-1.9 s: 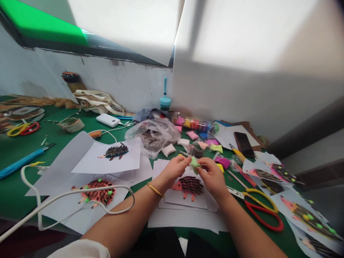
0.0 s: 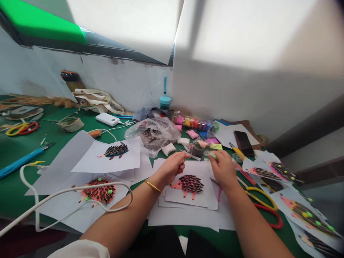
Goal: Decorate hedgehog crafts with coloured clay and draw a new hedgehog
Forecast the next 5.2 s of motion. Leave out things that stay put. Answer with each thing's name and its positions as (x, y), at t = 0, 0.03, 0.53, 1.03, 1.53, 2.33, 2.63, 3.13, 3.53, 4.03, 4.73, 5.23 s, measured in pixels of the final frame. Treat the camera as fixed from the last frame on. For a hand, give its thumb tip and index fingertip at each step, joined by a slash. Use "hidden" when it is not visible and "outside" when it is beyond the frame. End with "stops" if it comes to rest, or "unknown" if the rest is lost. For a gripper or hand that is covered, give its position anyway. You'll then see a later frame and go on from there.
green clay lump: (182, 159) (182, 159) (184, 161) (186, 164) (190, 168) hidden hidden hidden hidden hidden hidden hidden
left hand: (187, 153)/(190, 159) (185, 152)/(189, 157) (197, 166)/(201, 160) (185, 150)/(200, 145) (182, 143)/(203, 144) (180, 136)/(198, 134) (192, 144)/(202, 142) (181, 187)/(181, 168) (176, 192)/(178, 171) (178, 191)/(180, 170) (178, 192)/(181, 170) (177, 171)/(182, 162)
right hand: (209, 157)/(207, 154) (211, 157)/(209, 152) (196, 164)/(196, 144) (178, 187)/(172, 148) (180, 183)/(173, 147) (177, 166)/(167, 140) (178, 157)/(176, 133) (210, 171)/(204, 170) (203, 175)/(199, 173) (206, 186)/(203, 183) (206, 183)/(201, 182) (213, 180)/(208, 178)

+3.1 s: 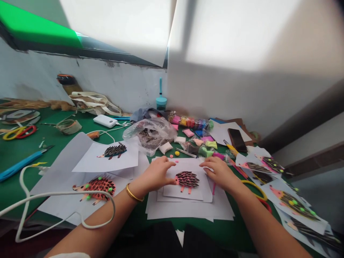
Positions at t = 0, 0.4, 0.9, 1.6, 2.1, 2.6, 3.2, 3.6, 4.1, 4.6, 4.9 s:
left hand: (177, 183)/(178, 166) (173, 188)/(175, 169) (175, 187)/(177, 168) (175, 188)/(177, 168) (173, 168)/(178, 160) (175, 159)/(180, 156) (173, 174)/(178, 174) (174, 174)/(177, 175) (174, 175)/(176, 176) (172, 168)/(178, 158) (181, 162)/(182, 165)
right hand: (205, 167)/(199, 166) (199, 171)/(194, 170) (201, 181)/(198, 178) (201, 178)/(197, 178) (207, 175)/(203, 174) (194, 165)/(186, 166) (190, 174)/(181, 172) (189, 175)/(180, 172) (190, 174)/(181, 171) (194, 169)/(184, 164) (192, 166)/(186, 161)

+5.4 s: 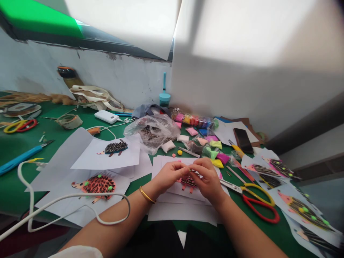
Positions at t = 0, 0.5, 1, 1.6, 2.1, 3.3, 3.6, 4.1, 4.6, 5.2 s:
green clay lump: (184, 165) (184, 167) (184, 168) (182, 159) (178, 151) (178, 155) stops
small green clay ball: hidden hidden hidden (180, 170) (174, 163) (172, 167) (171, 168) (170, 168) (175, 169) (181, 171)
left hand: (191, 168)/(190, 175) (190, 168)/(187, 175) (191, 170)/(187, 175) (175, 151)/(186, 153) (162, 145)/(182, 146) (161, 147)/(180, 148) (161, 147)/(180, 148) (161, 147)/(180, 148) (162, 148)/(180, 148) (164, 148)/(182, 150)
right hand: (191, 170)/(187, 168) (190, 170)/(187, 170) (190, 171)/(188, 172) (184, 173)/(179, 169) (172, 194)/(171, 161) (172, 189)/(171, 166) (172, 189)/(170, 167) (172, 188)/(170, 168) (171, 188)/(168, 170) (184, 172)/(182, 170)

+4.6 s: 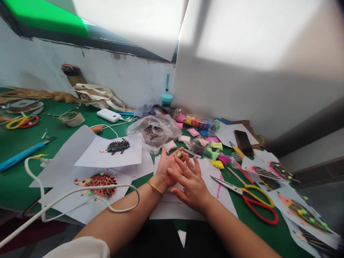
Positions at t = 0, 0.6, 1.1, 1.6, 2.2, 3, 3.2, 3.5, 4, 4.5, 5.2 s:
green clay lump: (180, 154) (181, 155) (174, 152) (175, 152) (176, 152) (175, 152) (175, 152) (175, 152) (175, 153) (175, 153) (190, 162)
left hand: (164, 147)/(182, 148) (167, 148)/(184, 150) (161, 145)/(177, 146) (162, 145)/(178, 146) (162, 145)/(178, 146) (163, 145)/(178, 146) (163, 145)/(178, 146) (163, 145)/(178, 146) (163, 145)/(178, 146) (164, 145)/(178, 146) (189, 157)/(190, 164)
right hand: (173, 187)/(170, 169) (186, 171)/(184, 170) (197, 171)/(195, 170) (195, 171)/(193, 169) (196, 172)/(196, 172) (196, 174)/(194, 173) (197, 172)/(195, 167) (195, 171)/(194, 171) (194, 172)/(193, 172) (195, 171)/(195, 172) (193, 166)/(192, 157)

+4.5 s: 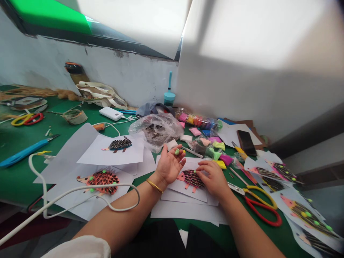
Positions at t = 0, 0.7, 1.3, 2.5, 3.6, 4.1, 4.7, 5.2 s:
green clay lump: (177, 152) (192, 161) (194, 162) hidden (181, 153) (181, 153) (180, 153) (180, 156)
left hand: (165, 144)/(180, 145) (192, 156)/(192, 163) (198, 163)/(193, 171) (164, 145)/(185, 146) stops
right hand: (197, 171)/(196, 172) (195, 165)/(194, 156) (196, 166)/(193, 166) (173, 188)/(174, 161) (177, 186)/(175, 164) (177, 183)/(175, 165) (177, 184)/(174, 169) (181, 178)/(175, 169)

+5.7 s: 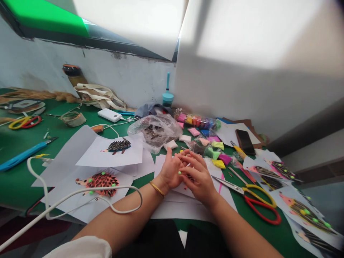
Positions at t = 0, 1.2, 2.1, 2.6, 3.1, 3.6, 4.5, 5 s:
paper with pink hedgehog craft: (187, 185) (187, 185) (187, 185) (187, 185) (187, 185) (187, 185) (190, 179) (190, 175)
small green clay ball: (180, 173) hidden (189, 175) stops
left hand: (172, 146)/(188, 151) (190, 195)/(189, 171) (183, 191)/(184, 166) (182, 191)/(184, 165) (182, 191)/(184, 165) (182, 191)/(184, 166) (174, 165)/(174, 163) (174, 162)/(173, 158)
right hand: (184, 173)/(181, 171) (199, 174)/(197, 172) (191, 177)/(191, 176) (192, 177)/(191, 176) (190, 176)/(189, 175) (201, 170)/(198, 169) (204, 170)/(204, 174) (204, 165)/(202, 167)

